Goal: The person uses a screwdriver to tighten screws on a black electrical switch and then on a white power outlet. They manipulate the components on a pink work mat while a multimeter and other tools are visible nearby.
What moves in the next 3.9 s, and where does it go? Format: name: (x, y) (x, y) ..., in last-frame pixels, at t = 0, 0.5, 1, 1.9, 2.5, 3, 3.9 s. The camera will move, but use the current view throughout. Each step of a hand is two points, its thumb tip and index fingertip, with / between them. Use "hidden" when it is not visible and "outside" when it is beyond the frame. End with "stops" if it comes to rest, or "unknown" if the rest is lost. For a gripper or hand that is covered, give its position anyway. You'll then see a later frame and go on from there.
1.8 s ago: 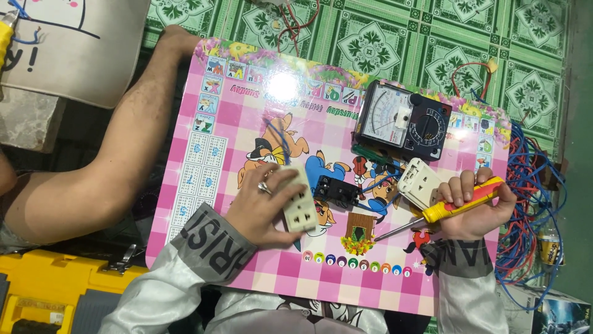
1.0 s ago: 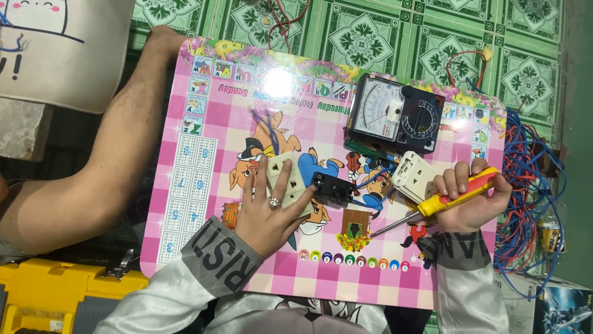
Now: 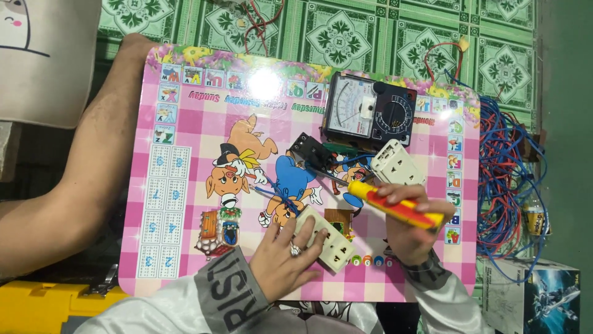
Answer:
yellow and red screwdriver: (382, 199) (447, 202) (428, 220) (497, 267) (513, 278) (489, 255) (477, 253)
cream three-socket outlet with blue wires: (322, 238) (323, 220) (320, 211) (315, 214) (315, 214) (321, 212) (323, 210)
left hand: (318, 274)/(323, 231) (325, 239)/(314, 206) (317, 231)/(310, 193) (315, 131)/(314, 119) (312, 132)/(310, 130) (327, 219)/(326, 222) (332, 218)/(328, 217)
right hand: (425, 237)/(422, 209) (537, 191)/(493, 186) (535, 244)/(488, 234) (522, 302)/(529, 288) (539, 316)/(534, 295) (525, 310)/(516, 290) (514, 307)/(520, 300)

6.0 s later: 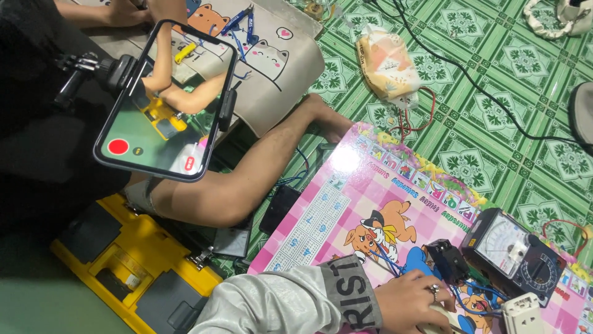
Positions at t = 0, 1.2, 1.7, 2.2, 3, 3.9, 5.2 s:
cream three-socket outlet with blue wires: (443, 317) hidden hidden (439, 325) (451, 312) (450, 314) (464, 314)

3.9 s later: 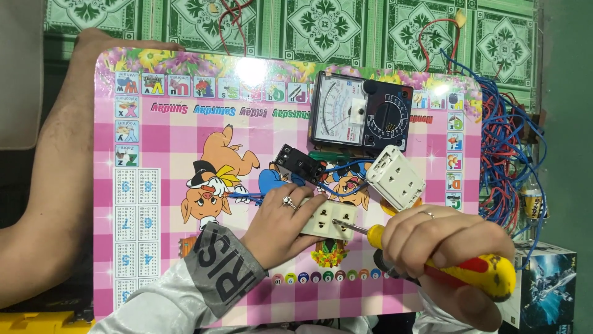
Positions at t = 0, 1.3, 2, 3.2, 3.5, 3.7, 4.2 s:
yellow and red screwdriver: (422, 252) (426, 258) (424, 253) (407, 260) (389, 264) (389, 259) (396, 254)
left hand: (326, 238)/(323, 196) (329, 232)/(331, 224) (328, 235)/(329, 219) (329, 235)/(326, 211) stops
right hand: (464, 288)/(440, 262) (463, 299)/(440, 271) (466, 286)/(439, 263) (419, 292)/(433, 269) (403, 297)/(413, 278) (388, 289)/(423, 260) (434, 304)/(420, 257)

